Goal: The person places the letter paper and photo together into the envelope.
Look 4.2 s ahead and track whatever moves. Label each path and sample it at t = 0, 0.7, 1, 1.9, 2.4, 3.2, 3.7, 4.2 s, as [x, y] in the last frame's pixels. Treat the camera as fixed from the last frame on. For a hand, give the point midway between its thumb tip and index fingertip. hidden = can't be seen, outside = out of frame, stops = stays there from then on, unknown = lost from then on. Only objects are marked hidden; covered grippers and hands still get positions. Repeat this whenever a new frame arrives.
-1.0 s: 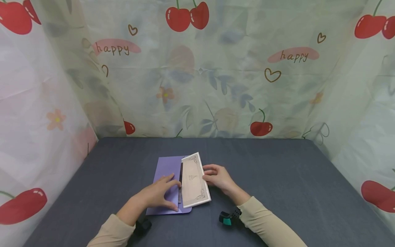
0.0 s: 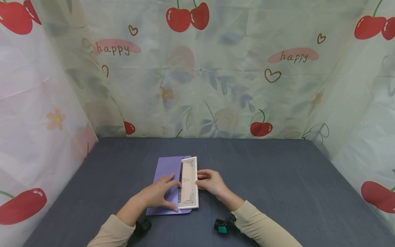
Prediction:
right hand: [196, 175] [195, 175] [194, 175] [191, 175] [189, 175] [187, 175] stops

